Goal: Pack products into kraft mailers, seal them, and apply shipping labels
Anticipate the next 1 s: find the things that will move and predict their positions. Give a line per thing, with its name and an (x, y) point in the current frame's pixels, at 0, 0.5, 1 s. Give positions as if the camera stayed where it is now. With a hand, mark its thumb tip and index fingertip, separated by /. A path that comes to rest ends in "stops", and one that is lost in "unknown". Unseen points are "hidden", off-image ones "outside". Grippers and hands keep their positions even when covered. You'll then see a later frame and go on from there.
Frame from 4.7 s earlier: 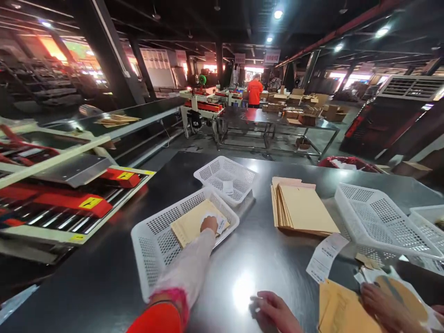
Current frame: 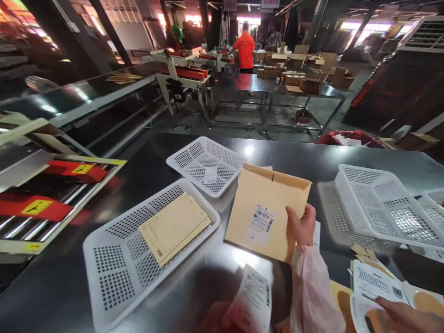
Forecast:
kraft mailer: (267, 213) (166, 242) (166, 242)
white shipping label: (260, 224) (163, 250) (163, 250)
strip of shipping labels: hidden (222, 285) (254, 279)
right hand: (288, 205)/(297, 204) (232, 223)/(221, 225) (253, 258)/(251, 252)

